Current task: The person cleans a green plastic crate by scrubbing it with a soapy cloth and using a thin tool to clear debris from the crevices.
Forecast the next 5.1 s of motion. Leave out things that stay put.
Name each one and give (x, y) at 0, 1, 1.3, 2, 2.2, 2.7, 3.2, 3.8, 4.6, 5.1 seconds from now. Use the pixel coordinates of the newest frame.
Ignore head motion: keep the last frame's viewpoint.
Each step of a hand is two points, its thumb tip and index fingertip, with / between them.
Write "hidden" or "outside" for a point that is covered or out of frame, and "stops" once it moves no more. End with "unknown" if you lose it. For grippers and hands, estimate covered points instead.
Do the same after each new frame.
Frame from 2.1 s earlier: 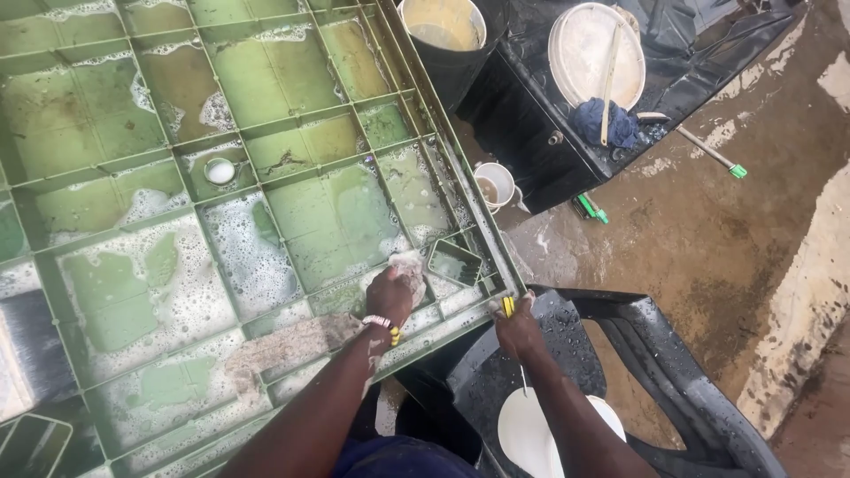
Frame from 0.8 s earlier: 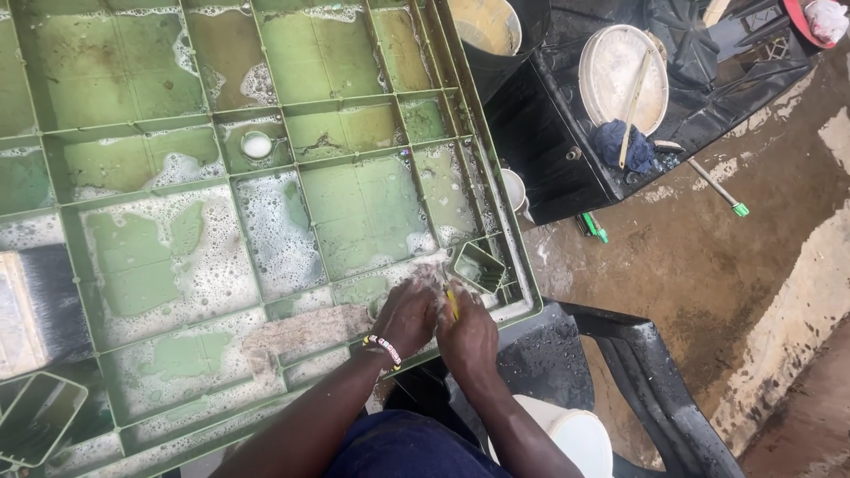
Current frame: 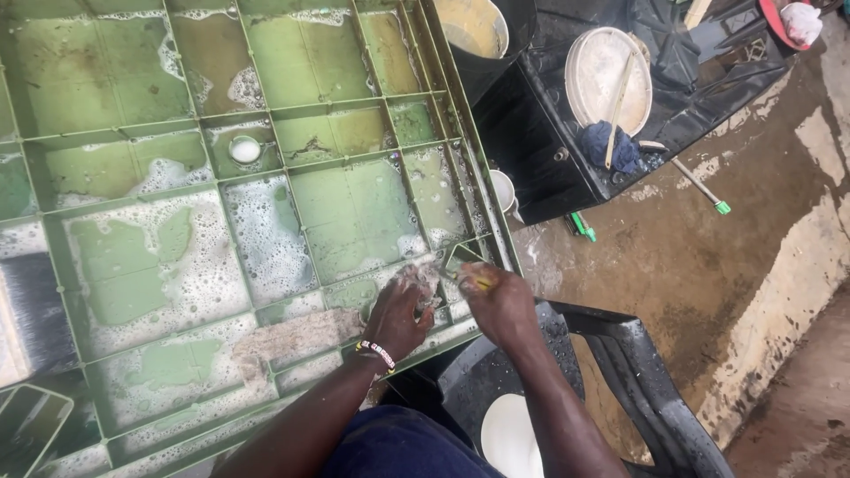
beige soapy mesh cloth: (332, 327) (331, 325) (332, 326) (333, 325) (328, 324) (329, 325) (332, 325) (335, 322) (323, 326) (312, 328)
yellow-handled screwdriver: (467, 280) (446, 290) (447, 289) (427, 297) (437, 286) (443, 293) (469, 325) (482, 339) (477, 353) (483, 340)
left hand: (430, 312)/(420, 297) (428, 305)/(425, 297) (430, 306)/(425, 301) (392, 294)/(398, 284) (398, 294)/(407, 280) (407, 298)/(413, 285) (425, 290)/(425, 269) (422, 269)/(427, 263) (439, 306)/(438, 294) (427, 306)/(438, 296)
right hand: (460, 288)/(466, 277) (436, 291)/(444, 284) (437, 297)/(444, 289) (420, 314)/(417, 310) (435, 315)/(435, 304) (439, 313)/(439, 296) (476, 336)/(470, 317) (486, 350)/(483, 338) (477, 364)/(474, 352) (488, 348)/(485, 330)

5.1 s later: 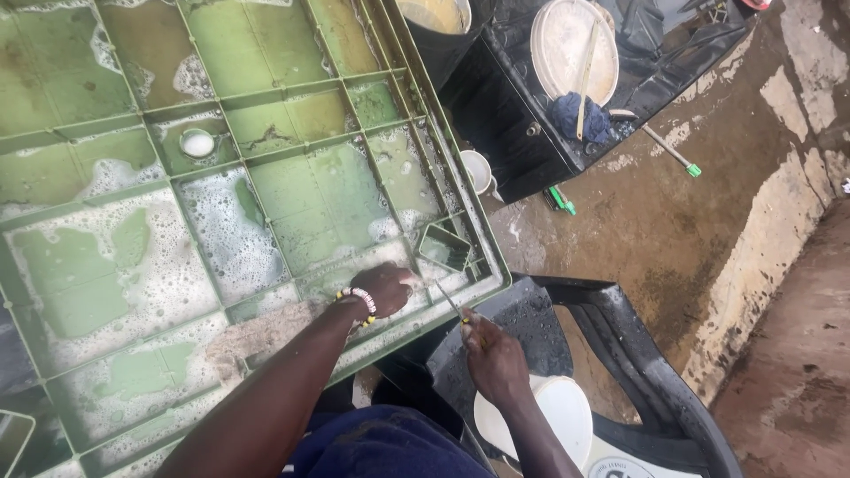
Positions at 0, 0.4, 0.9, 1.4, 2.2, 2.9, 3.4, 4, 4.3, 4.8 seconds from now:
beige soapy mesh cloth: (290, 323) (291, 323) (301, 322) (294, 324) (294, 321) (282, 326) (292, 321) (273, 328) (290, 323) (304, 323)
yellow-handled screwdriver: (462, 317) (460, 309) (450, 306) (447, 310) (423, 276) (378, 285) (398, 284) (423, 283) (396, 304) (450, 335)
left hand: (405, 290)/(417, 279) (407, 286)/(422, 284) (417, 286)/(412, 290) (396, 290)/(410, 285) (395, 283)/(390, 262) (353, 313)/(346, 289) (387, 288)/(395, 277) (367, 312)/(384, 298) (384, 301)/(377, 288) (417, 242)/(420, 231)
right hand: (466, 325)/(464, 308) (465, 321)/(471, 297) (455, 317)/(457, 304) (447, 323)/(444, 308) (424, 308)/(425, 294) (385, 317)/(382, 309) (438, 313)/(440, 317) (440, 270)/(444, 281) (402, 313)/(403, 313) (450, 340)/(450, 329)

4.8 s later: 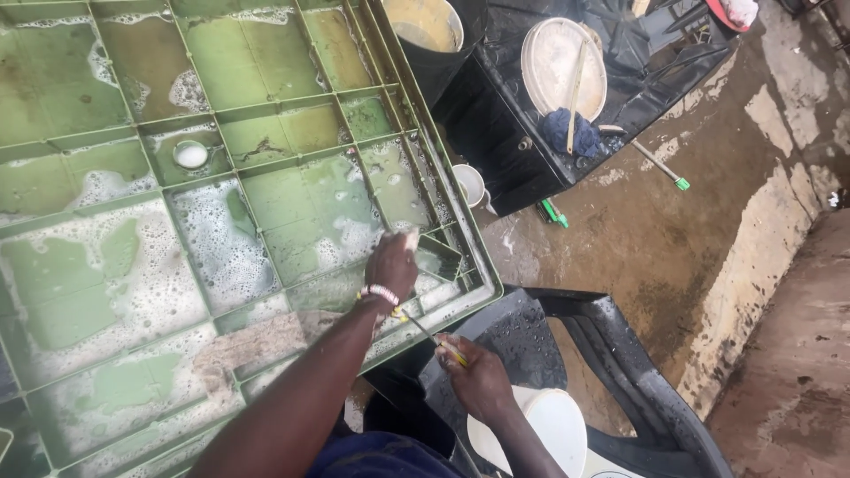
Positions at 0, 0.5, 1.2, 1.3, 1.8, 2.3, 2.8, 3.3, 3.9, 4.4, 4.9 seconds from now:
beige soapy mesh cloth: (292, 333) (294, 333) (290, 331) (291, 333) (291, 332) (269, 336) (278, 336) (333, 298) (287, 322) stops
yellow-handled screwdriver: (438, 344) (449, 358) (456, 353) (465, 326) (416, 254) (466, 244) (443, 248) (454, 286) (452, 278) (426, 242) (425, 236)
left hand: (406, 252)/(409, 241) (402, 291)/(409, 264) (404, 265)/(404, 245) (394, 271)/(396, 247) (398, 278)/(397, 262) (386, 271)/(396, 246) (402, 293)/(382, 277) (303, 286)/(303, 264) (393, 261)/(390, 251) (391, 253)/(395, 246) (390, 245)/(397, 242)
right hand: (438, 350)/(438, 338) (448, 362)/(442, 359) (463, 359)/(454, 346) (481, 340)/(473, 320) (432, 266)/(430, 262) (475, 249)/(469, 245) (443, 256)/(438, 256) (460, 295)/(461, 285) (456, 288)/(458, 279) (437, 249)/(433, 251) (438, 244)/(435, 250)

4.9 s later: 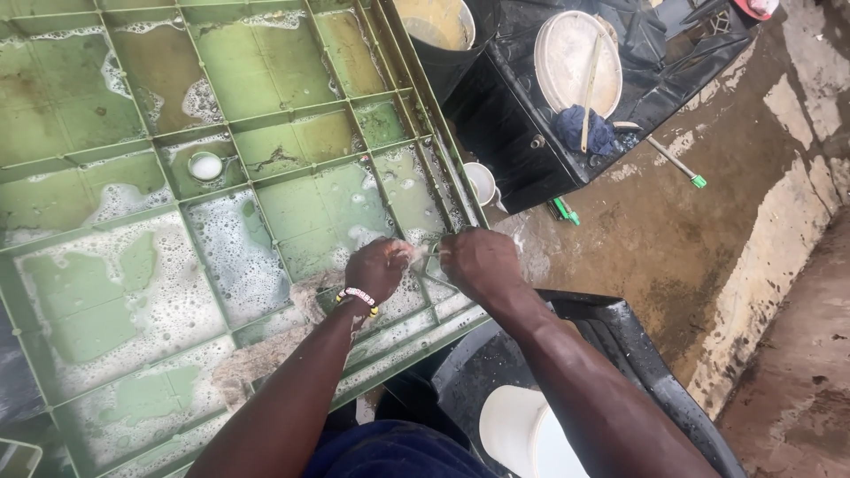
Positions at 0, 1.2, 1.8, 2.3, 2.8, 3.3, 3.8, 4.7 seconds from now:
left hand: (403, 257)/(410, 253) (404, 263)/(406, 250) (395, 253)/(405, 243) (396, 272)/(405, 261) (398, 271)/(400, 263) (397, 271)/(410, 262) (399, 270)/(402, 267) (402, 273)/(406, 270)
right hand: (453, 258)/(450, 263) (428, 254)/(435, 265) (451, 244)/(453, 235) (451, 251)/(450, 247) (432, 259)/(434, 263) (432, 252)/(437, 252) (421, 255)/(430, 259) (435, 260)/(440, 261)

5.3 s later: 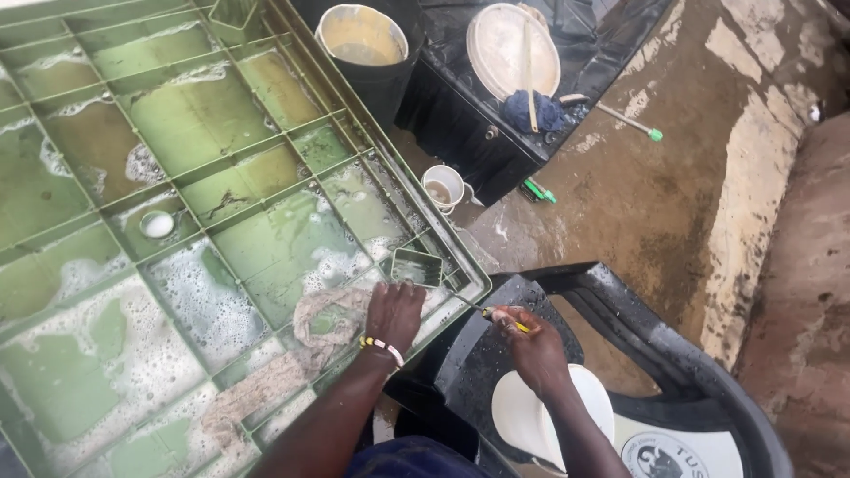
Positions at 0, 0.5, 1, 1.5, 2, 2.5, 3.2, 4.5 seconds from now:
beige soapy mesh cloth: (295, 364) (308, 313) (301, 341) (294, 361) (304, 361) (295, 366) (301, 366) (303, 366)
yellow-handled screwdriver: (487, 312) (505, 348) (458, 321) (439, 304) (439, 302) (436, 285) (443, 296) (437, 304)
left hand: (408, 304)/(420, 291) (406, 295)/(423, 286) (402, 296)/(392, 244) (395, 310)/(384, 292) (410, 310)/(404, 308) (383, 297)/(384, 288) (401, 309)/(400, 301) (393, 296)/(392, 291)
right hand: (498, 312)/(491, 314) (515, 349)/(505, 350) (458, 330)/(459, 317) (440, 308)/(436, 300) (442, 305)/(452, 317) (437, 284)/(435, 287) (446, 310)/(444, 307) (433, 304)/(431, 299)

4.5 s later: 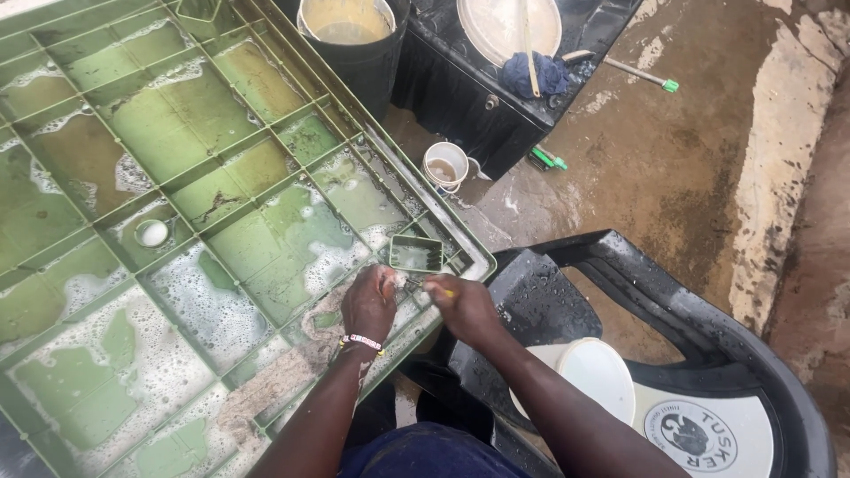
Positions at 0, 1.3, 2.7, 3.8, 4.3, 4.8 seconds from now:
yellow-handled screwdriver: (433, 288) (434, 278) (439, 287) (428, 266) (436, 277) (448, 252)
left hand: (390, 282)/(389, 278) (404, 294)/(402, 277) (396, 311)/(402, 305) (385, 293)/(380, 286) (394, 298)/(394, 287) (375, 281)/(380, 269)
right hand: (428, 289)/(427, 284) (438, 282)/(440, 285) (439, 287)/(442, 289) (431, 259)/(427, 262) (441, 282)/(442, 285) (445, 263)/(445, 260)

